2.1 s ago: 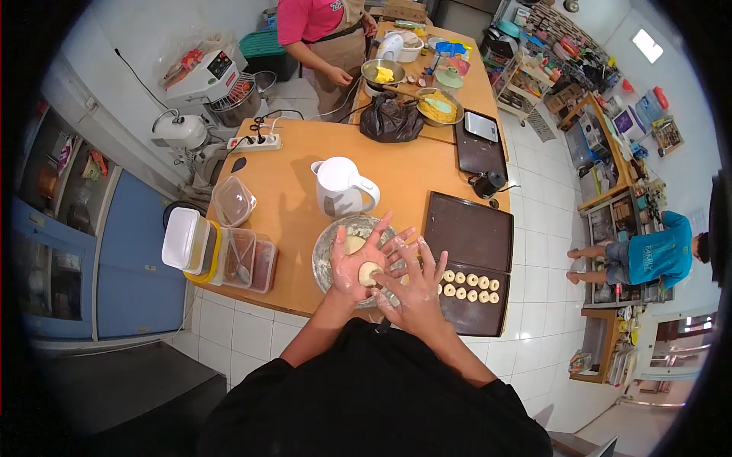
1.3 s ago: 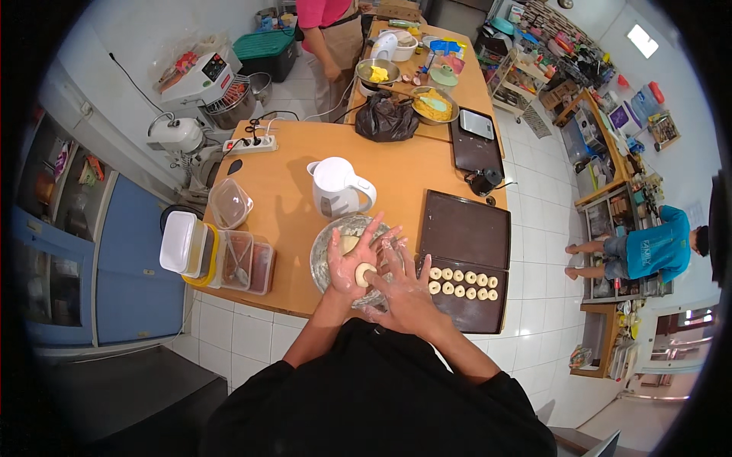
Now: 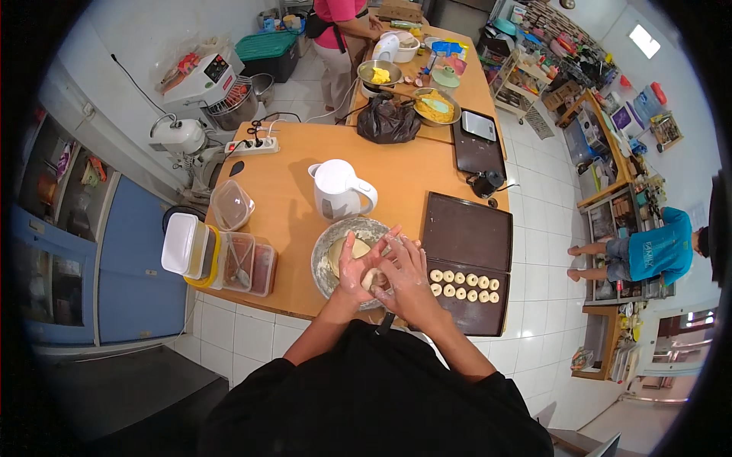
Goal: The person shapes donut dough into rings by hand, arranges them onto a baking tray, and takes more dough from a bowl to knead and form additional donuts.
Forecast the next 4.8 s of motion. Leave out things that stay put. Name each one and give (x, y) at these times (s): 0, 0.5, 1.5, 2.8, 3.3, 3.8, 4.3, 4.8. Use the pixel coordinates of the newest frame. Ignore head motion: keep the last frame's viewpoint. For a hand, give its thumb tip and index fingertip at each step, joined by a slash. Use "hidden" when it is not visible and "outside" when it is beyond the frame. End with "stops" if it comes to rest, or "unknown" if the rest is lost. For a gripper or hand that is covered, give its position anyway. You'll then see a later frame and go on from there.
left hand: (350, 228)/(401, 226) (345, 227)/(396, 223) (330, 232)/(378, 218) (331, 235)/(379, 221) (336, 233)/(384, 222) (342, 233)/(393, 225) (346, 233)/(396, 226) (347, 233)/(399, 224)
right hand: (378, 285)/(377, 262) (379, 294)/(379, 278) (373, 296)/(369, 277) (377, 299)/(371, 279) (378, 297)/(374, 279) (381, 300)/(380, 277) (380, 290)/(380, 277) (379, 292)/(383, 278)

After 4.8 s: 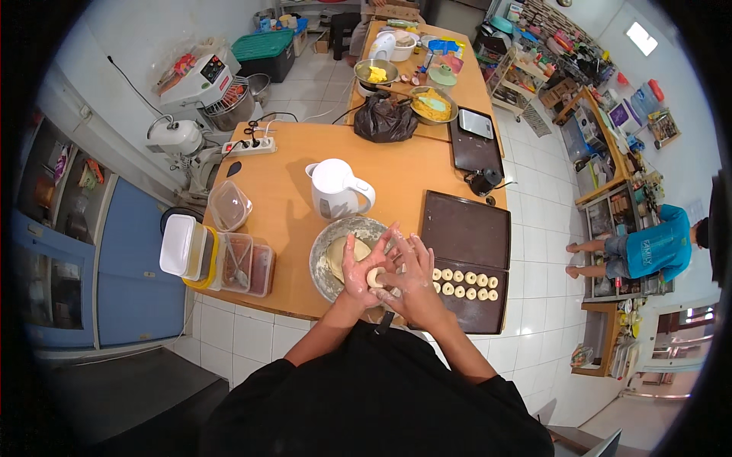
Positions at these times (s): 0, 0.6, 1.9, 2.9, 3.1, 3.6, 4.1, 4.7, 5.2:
small dough ring: (375, 278) (373, 275) (361, 279) (350, 276) (348, 274) (344, 272) stops
left hand: (344, 232)/(397, 223) (340, 234)/(390, 221) (336, 237)/(388, 236) (307, 231)/(360, 213) (299, 233)/(353, 210) (297, 233)/(351, 209) (301, 229)/(356, 209) (296, 228)/(350, 204) (296, 227)/(352, 204)
right hand: (378, 291)/(381, 277) (377, 288)/(382, 274) (380, 288)/(365, 274) (351, 291)/(355, 273) (350, 290)/(354, 275) (348, 288)/(350, 269) (348, 284)/(349, 267) (346, 288)/(340, 269) (346, 288)/(347, 268)

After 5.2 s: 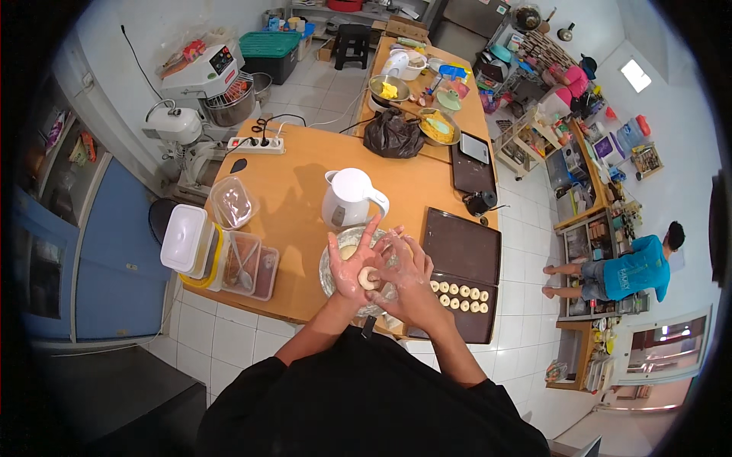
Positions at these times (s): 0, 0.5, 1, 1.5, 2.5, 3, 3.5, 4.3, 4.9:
small dough ring: (368, 278) (362, 273) (364, 274) (362, 274) (369, 271) (377, 263) stops
left hand: (326, 231)/(380, 213) (326, 228)/(380, 211) (328, 230)/(382, 213) (327, 228)/(382, 213) (341, 227)/(390, 222) (352, 231)/(380, 234) (374, 266)/(373, 259) (369, 254)/(375, 256) (374, 264)/(375, 256)
right hand: (373, 294)/(375, 274) (367, 293)/(372, 271) (364, 296)/(371, 275) (363, 291)/(370, 272) (382, 276)/(386, 258) (379, 264)/(382, 255) (388, 259)/(386, 250) (391, 256)/(385, 250) (390, 250)/(383, 248)

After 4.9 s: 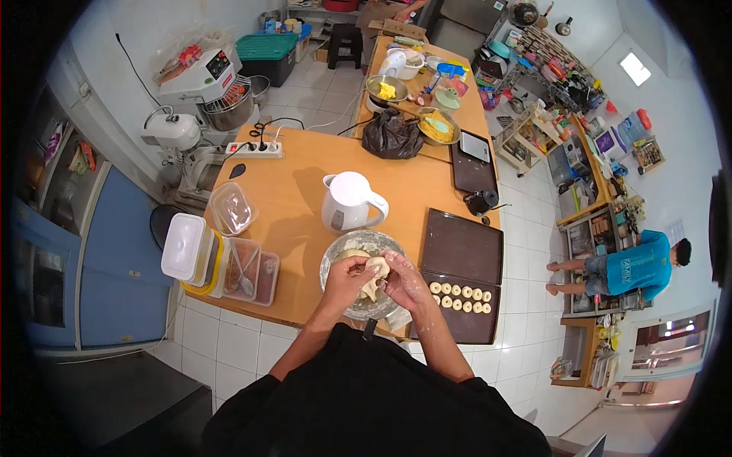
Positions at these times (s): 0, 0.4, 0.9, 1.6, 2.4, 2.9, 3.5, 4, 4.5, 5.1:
small dough ring: (377, 267) (375, 268) (375, 264) (374, 261) (373, 267) (377, 265) (377, 264) (392, 268) (424, 276) (466, 299)
left hand: (373, 268)/(374, 261) (373, 266)/(374, 260) (370, 265)/(371, 257) (362, 254)/(371, 256) (370, 265)/(370, 260) (360, 252)/(373, 256) (368, 261)/(370, 257) (378, 262)/(381, 256) (412, 274)/(414, 265) (456, 293)/(458, 290)
right hand: (389, 254)/(382, 252) (387, 257)/(381, 255) (392, 252)/(385, 247) (384, 259)/(377, 248) (385, 260)/(378, 249) (394, 256)/(385, 252) (385, 263)/(383, 251) (399, 266)/(397, 257) (429, 278)/(428, 270) (469, 300)/(468, 294)

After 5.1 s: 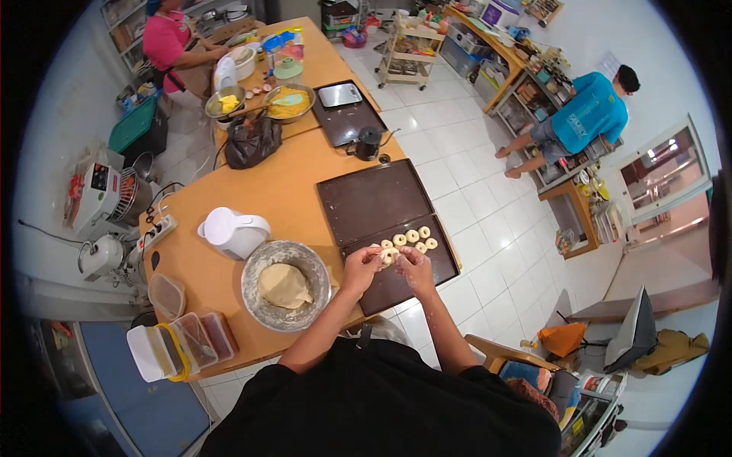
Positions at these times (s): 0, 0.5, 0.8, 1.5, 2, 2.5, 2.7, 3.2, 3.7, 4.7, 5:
small dough ring: (389, 256) (425, 255) (432, 258) (430, 257) (432, 256) stops
left hand: (380, 253)/(382, 248) (419, 254)/(419, 250) (425, 254)/(425, 253) (424, 253)/(423, 253) (424, 254)/(422, 253) (424, 255)/(424, 252) (422, 254)/(421, 250) (408, 258)/(408, 259) (346, 263)/(346, 260) (296, 292)/(285, 276) (306, 295)/(291, 271)
right hand: (397, 253)/(396, 246) (431, 255)/(429, 250) (438, 257)/(437, 252) (434, 257)/(435, 254) (435, 256)/(437, 253) (435, 256)/(436, 252) (435, 256)/(436, 251) (435, 257)/(438, 252) (390, 259)/(388, 253) (304, 286)/(302, 274) (309, 288)/(311, 279)

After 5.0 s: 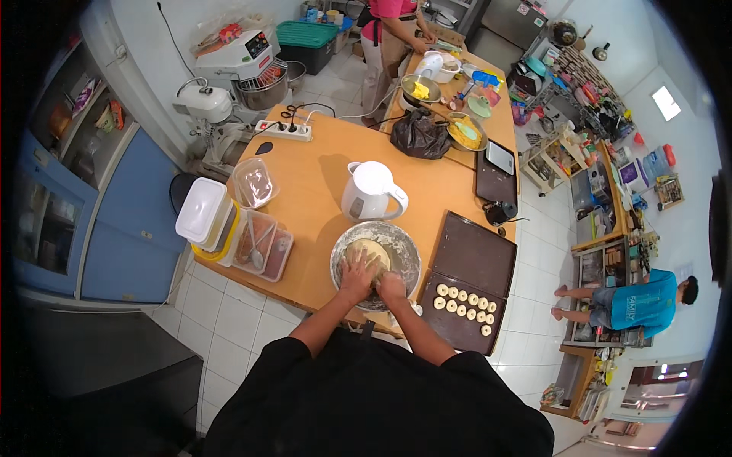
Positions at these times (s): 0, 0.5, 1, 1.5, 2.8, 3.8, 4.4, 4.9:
small piece of dough: hidden hidden hidden (399, 274) (383, 282) (404, 276) (392, 275) (393, 277)
left hand: (371, 283)/(377, 256) (372, 278)/(383, 254) (373, 276)/(381, 255) (373, 272)/(381, 252) (377, 273)/(389, 266) stops
right hand: (376, 280)/(383, 274) (378, 270)/(381, 269) (386, 279)/(387, 277) (393, 276)/(396, 272) (382, 281)/(388, 274) (401, 274)/(403, 273) (389, 273)/(395, 272) (398, 260)/(397, 260)

